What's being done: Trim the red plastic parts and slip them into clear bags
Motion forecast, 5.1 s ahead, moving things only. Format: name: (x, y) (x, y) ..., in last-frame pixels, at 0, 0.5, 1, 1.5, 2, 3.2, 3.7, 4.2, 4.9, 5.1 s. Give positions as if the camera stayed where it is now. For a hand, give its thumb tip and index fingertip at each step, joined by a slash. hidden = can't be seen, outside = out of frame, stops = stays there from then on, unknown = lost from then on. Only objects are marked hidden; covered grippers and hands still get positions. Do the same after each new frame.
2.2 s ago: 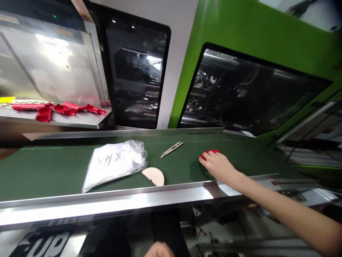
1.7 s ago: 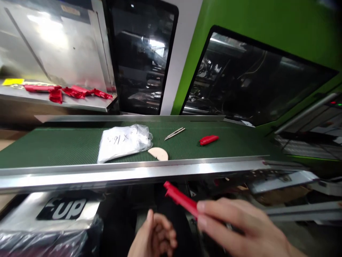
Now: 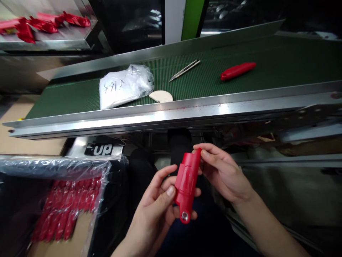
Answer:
red plastic part: (188, 184) (186, 182) (181, 182) (160, 191) (130, 194) (134, 209) (134, 211) (137, 209) (130, 207) (129, 204)
cream-handled trimming knife: (185, 70) (185, 70) (185, 70) (185, 70) (181, 74) (165, 162) (165, 163) (165, 163) (166, 182) (168, 189)
left hand: (175, 185)/(178, 168) (173, 187)/(177, 170) (171, 185)/(173, 171) (165, 179)/(163, 160) (136, 183)/(138, 175) (128, 179)/(147, 175) (128, 179)/(148, 176) (130, 178)/(149, 176) (124, 175)/(138, 168) (123, 173)/(137, 164)
right hand: (201, 152)/(195, 148) (196, 148)/(190, 147) (187, 148)/(182, 147) (175, 146)/(166, 144) (175, 76)/(176, 71) (165, 173)/(136, 169) (165, 172)/(137, 170) (165, 174)/(140, 169) (168, 193)/(145, 190) (171, 202)/(146, 198)

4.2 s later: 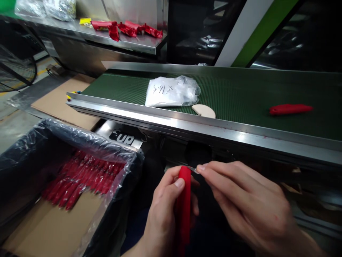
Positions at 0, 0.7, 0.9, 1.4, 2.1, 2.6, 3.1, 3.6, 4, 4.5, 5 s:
red plastic part: (183, 207) (179, 201) (178, 199) (176, 191) (181, 209) (172, 207) (174, 204) (172, 211) (176, 216) (179, 220) (179, 224)
cream-handled trimming knife: (206, 173) (202, 193) (201, 201) (200, 218) (209, 162) (213, 176) (220, 175) (218, 176) (220, 184) (226, 183) (228, 186)
left hand: (181, 175)/(194, 180) (178, 170)/(186, 169) (177, 168)/(186, 164) (174, 163)/(183, 159) (186, 178)/(191, 182) (195, 187)/(187, 180) (196, 185)/(188, 177) (196, 191)/(191, 183) (197, 193)/(199, 187) (191, 196)/(206, 192) (192, 194)/(207, 197)
right hand: (216, 185)/(200, 171) (215, 204)/(195, 192) (213, 214)/(191, 200) (211, 234)/(190, 217) (189, 167)/(190, 164) (215, 189)/(199, 174) (212, 187)/(201, 171) (223, 186)/(210, 172) (221, 197)/(209, 183) (223, 195)/(215, 182) (219, 199)/(208, 187)

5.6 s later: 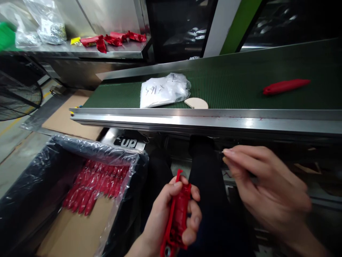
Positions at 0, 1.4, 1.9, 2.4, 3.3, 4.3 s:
red plastic part: (178, 213) (234, 88) stops
red plastic part: (286, 86) (299, 69) (226, 158) (182, 186) (175, 192) (167, 178)
cream-handled trimming knife: (236, 155) hidden (238, 149) (205, 150) (198, 156) (200, 194)
left hand: (180, 179)/(188, 185) (317, 71)/(318, 50) (245, 151)/(229, 132) (176, 164)/(183, 156) (170, 166)/(178, 158) (162, 157)/(169, 148)
right hand: (229, 168)/(223, 157) (206, 151)/(206, 146) (239, 153)/(232, 142) (206, 163)/(193, 150) (199, 169)/(186, 157) (194, 201)/(176, 194)

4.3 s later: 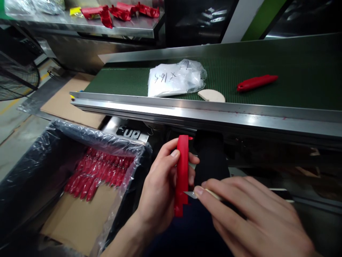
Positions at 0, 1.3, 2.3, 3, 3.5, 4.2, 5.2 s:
red plastic part: (182, 175) (196, 200) (210, 210) (215, 214) (211, 208) (213, 212) (227, 252)
cream-handled trimming knife: (223, 196) (252, 167) (259, 175) (265, 174) (269, 178) (264, 177) (284, 171)
left hand: (179, 152)/(186, 143) (222, 190)/(204, 164) (230, 202)/(223, 175) (238, 209)/(224, 176) (237, 198)/(214, 170) (226, 200)/(225, 175) (221, 220)/(254, 240)
right hand: (214, 203)/(194, 194) (240, 178)/(224, 165) (252, 188)/(238, 173) (259, 184)/(247, 168) (257, 192)/(243, 177) (255, 187)/(246, 170) (263, 183)/(263, 175)

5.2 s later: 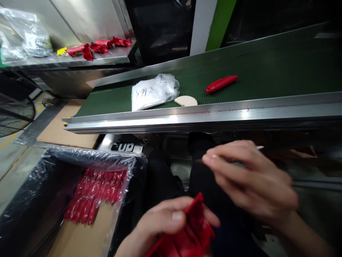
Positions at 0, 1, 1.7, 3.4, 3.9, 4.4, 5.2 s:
red plastic part: (187, 234) (172, 207) (148, 170) hidden hidden (134, 167) (167, 97)
cream-handled trimming knife: (227, 157) (220, 158) (184, 194) (251, 94) stops
small clear plastic bag: hidden hidden hidden hidden (167, 86) (177, 89) (177, 89)
left hand: (182, 209)/(212, 221) (173, 188)/(186, 177) (138, 152)/(151, 147) unknown
right hand: (220, 171)/(205, 163) (192, 148)/(194, 159) (171, 202)/(151, 198) (161, 97)/(162, 95) (168, 83)/(171, 80) (179, 83)/(183, 84) (180, 84)/(183, 86)

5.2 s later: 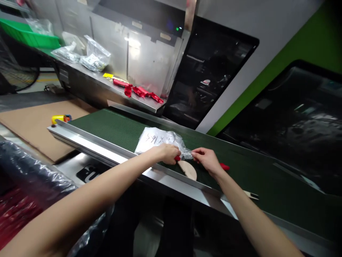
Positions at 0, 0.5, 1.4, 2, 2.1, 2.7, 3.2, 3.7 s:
red plastic part: (177, 158) (176, 158) (209, 251) outside outside outside outside outside
small clear plastic bag: (186, 153) (187, 152) (232, 252) outside outside outside outside outside
left hand: (179, 164)/(178, 159) (178, 165)/(176, 159) outside/(207, 240) outside/(177, 252) outside/(177, 250) outside/(177, 236) (166, 243)/(162, 246) (169, 252)/(168, 256)
right hand: (190, 152)/(191, 153) (193, 148)/(194, 150) (230, 246)/outside outside outside outside outside outside

